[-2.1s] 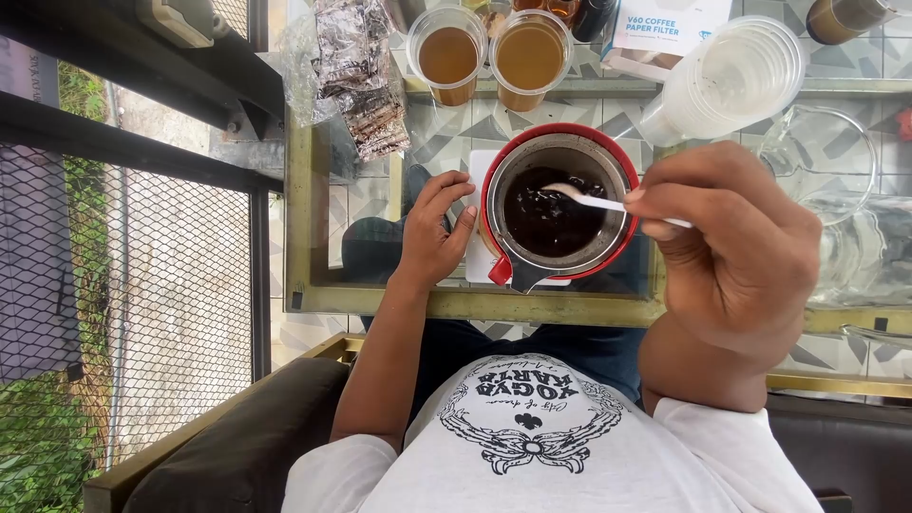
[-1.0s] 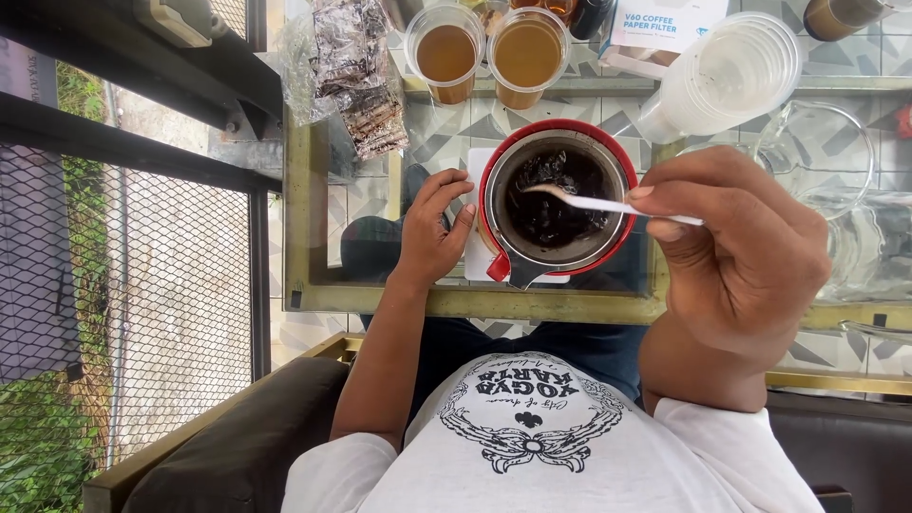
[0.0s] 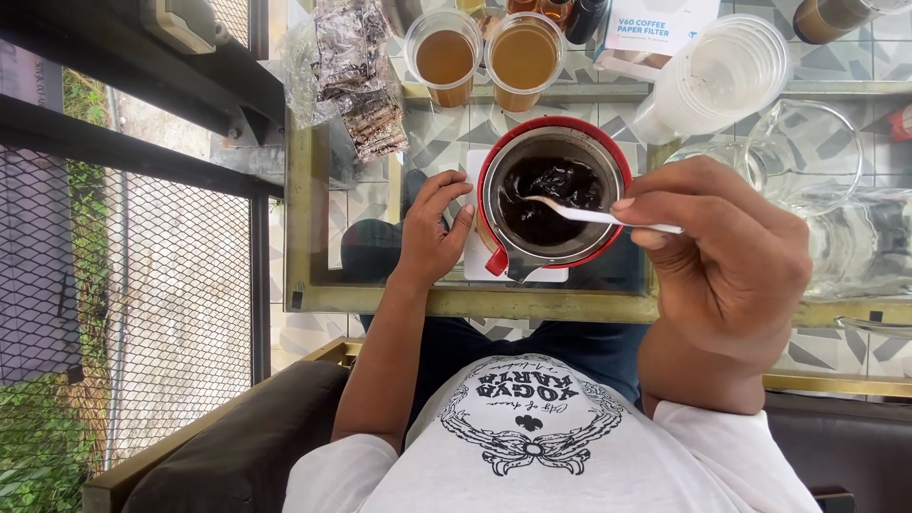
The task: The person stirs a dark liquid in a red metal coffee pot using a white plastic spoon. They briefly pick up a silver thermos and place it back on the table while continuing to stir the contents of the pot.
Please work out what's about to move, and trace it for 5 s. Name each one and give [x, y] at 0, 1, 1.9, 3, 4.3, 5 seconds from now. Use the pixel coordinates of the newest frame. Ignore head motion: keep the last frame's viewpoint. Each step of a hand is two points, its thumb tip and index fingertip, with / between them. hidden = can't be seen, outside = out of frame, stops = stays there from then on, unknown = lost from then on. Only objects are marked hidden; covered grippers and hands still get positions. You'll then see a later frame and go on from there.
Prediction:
white plastic spoon: [598, 217] [598, 192] [575, 193] [608, 221] [596, 231] [600, 191]
left hand: [469, 207]/[471, 188] [470, 207]/[471, 187] [467, 205]/[468, 186] [481, 227]/[485, 196] [471, 206]/[476, 189] [471, 207]/[476, 188]
right hand: [642, 227]/[626, 212] [643, 192]/[618, 190] [627, 176]/[591, 192] [655, 234]/[630, 217] [642, 238]/[622, 234] [649, 202]/[631, 188]

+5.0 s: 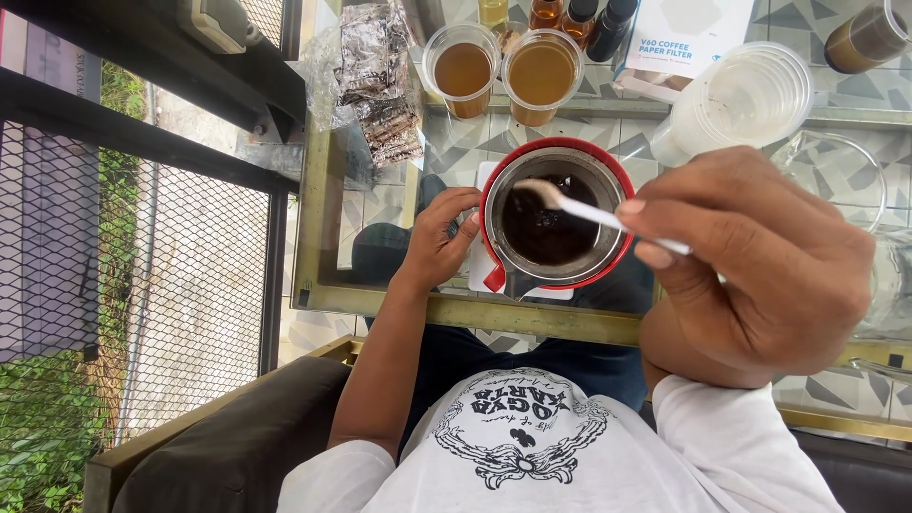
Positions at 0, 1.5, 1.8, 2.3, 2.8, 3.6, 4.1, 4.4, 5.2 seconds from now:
white plastic spoon: [597, 215] [608, 233] [589, 227] [586, 233] [592, 243] [611, 214] [600, 221] [598, 227] [594, 236]
right hand: [645, 230]/[629, 214] [645, 247]/[625, 236] [635, 233]/[615, 233] [636, 244]/[612, 239] [639, 259]/[616, 246] [662, 233]/[643, 217] [654, 237]/[624, 225] [634, 244]/[618, 228] [640, 255]/[621, 238]

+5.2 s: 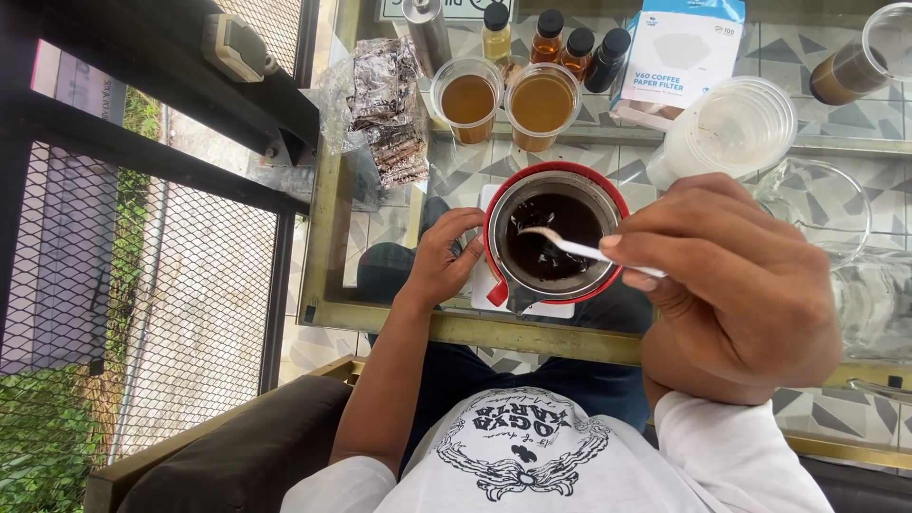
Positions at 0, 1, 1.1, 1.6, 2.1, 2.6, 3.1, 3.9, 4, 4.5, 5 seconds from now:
white plastic spoon: [589, 252] [587, 259] [584, 255] [580, 259] [587, 250] [578, 250] [586, 262] [581, 242] [584, 238] [586, 234] [579, 243]
silver cylindrical coffee grinder: [430, 37] [430, 37] [430, 37] [430, 37] [430, 37] [430, 37] [430, 37] [412, 15] [411, 11] [394, 3] outside
left hand: [485, 239]/[489, 219] [486, 238]/[490, 218] [485, 239]/[489, 218] [487, 237]/[490, 215] [486, 239]/[489, 220] [473, 235]/[478, 219] [396, 157]/[392, 135] [448, 44]/outside [453, 43]/outside [435, 18]/outside outside
right hand: [630, 269]/[614, 255] [619, 274]/[604, 255] [623, 269]/[605, 252] [614, 278]/[598, 255] [605, 267]/[605, 251] [605, 268]/[600, 254] [614, 278]/[610, 264] [608, 261]/[605, 250] [606, 257]/[607, 244] [607, 249]/[610, 241] [596, 267]/[597, 250]

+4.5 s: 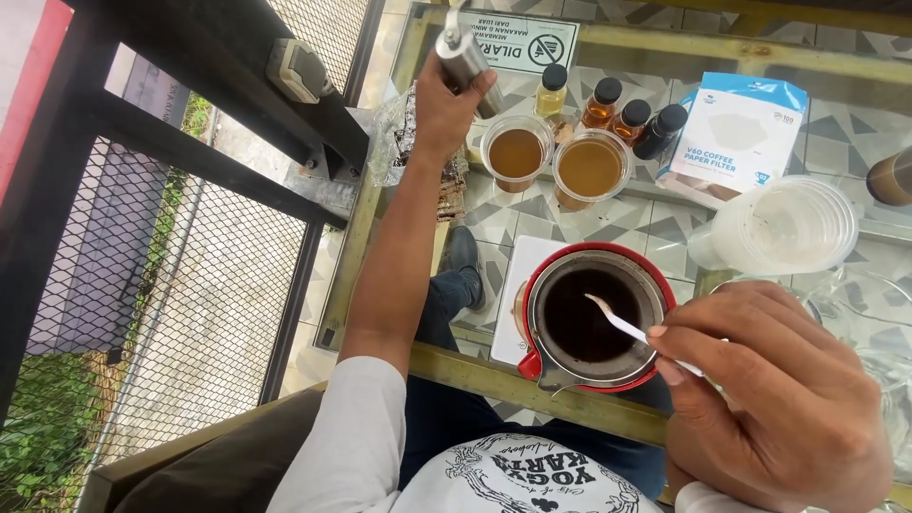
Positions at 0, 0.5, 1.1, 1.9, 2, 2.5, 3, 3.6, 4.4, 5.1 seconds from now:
white plastic spoon: [638, 333] [630, 342] [622, 350] [616, 359] [616, 361] [628, 354] [631, 347] [631, 346] [626, 337] [606, 330]
silver cylindrical coffee grinder: [469, 70] [425, 70] [426, 93] [420, 90] [421, 87] [429, 79] [441, 82] [480, 79] [487, 77] [488, 79]
left hand: [497, 73]/[468, 40] [417, 44]/[422, 31] [388, 67]/[441, 65] [401, 62]/[428, 58] [401, 60]/[429, 61] [409, 54]/[429, 47] [430, 62]/[437, 37] [505, 90]/[476, 52] [511, 91]/[471, 30] [503, 235]/[506, 238]
right hand: [659, 355]/[663, 345] [646, 372]/[649, 354] [651, 382]/[642, 362] [639, 388]/[637, 369] [640, 392]/[638, 373] [654, 383]/[650, 363] [652, 376]/[655, 359] [651, 374]/[654, 358] [658, 360]/[658, 346] [652, 356]/[646, 338]

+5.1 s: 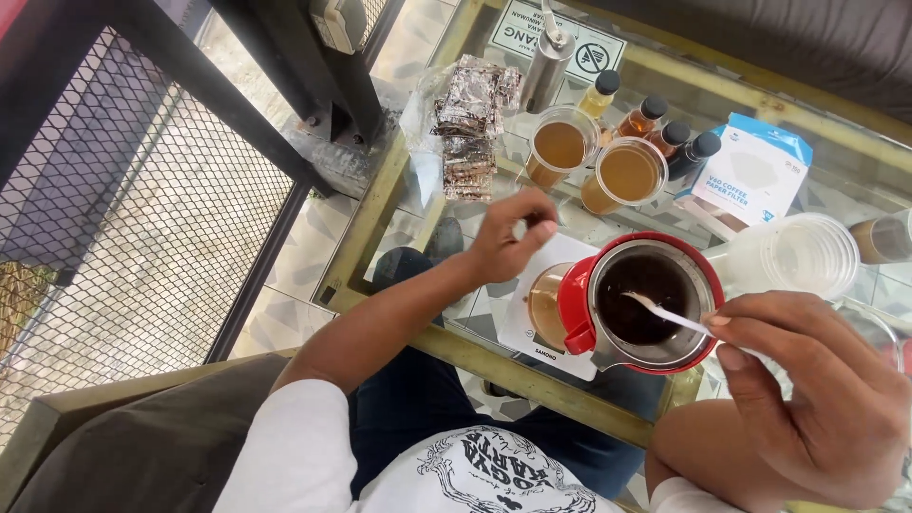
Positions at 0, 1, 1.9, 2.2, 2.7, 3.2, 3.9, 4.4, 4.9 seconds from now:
white plastic spoon: [681, 321] [694, 331] [700, 328] [703, 327] [710, 335] [703, 331] [700, 332] [700, 324] [700, 318]
left hand: [552, 223]/[553, 227] [583, 267]/[606, 261] [580, 265]/[611, 262] [584, 268]/[614, 265] [585, 268]/[610, 270] [589, 268]/[615, 269] [596, 265]/[615, 268] stops
right hand: [728, 349]/[724, 331] [723, 350]/[723, 326] [726, 356]/[719, 334] [721, 347]/[716, 336] [721, 361]/[721, 342] [722, 357]/[711, 336] [717, 351]/[710, 327] [709, 344]/[708, 323] [708, 338]/[706, 316]

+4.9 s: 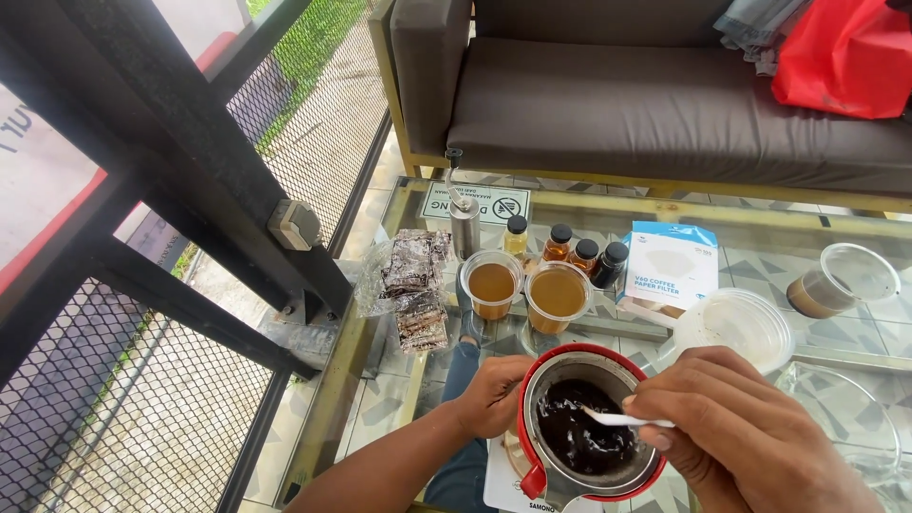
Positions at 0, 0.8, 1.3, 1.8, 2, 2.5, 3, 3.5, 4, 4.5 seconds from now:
white plastic spoon: [624, 419] [620, 437] [631, 425] [639, 401] [632, 427] [643, 409] [638, 406] [634, 435] [624, 449] [625, 446]
right hand: [637, 440]/[632, 416] [644, 451]/[632, 428] [656, 439]/[644, 420] [676, 412]/[661, 412] [663, 444]/[645, 429] [677, 426]/[666, 422] [678, 426]/[666, 430] [689, 460]/[660, 441] [665, 466]/[649, 455] [657, 469]/[641, 444]

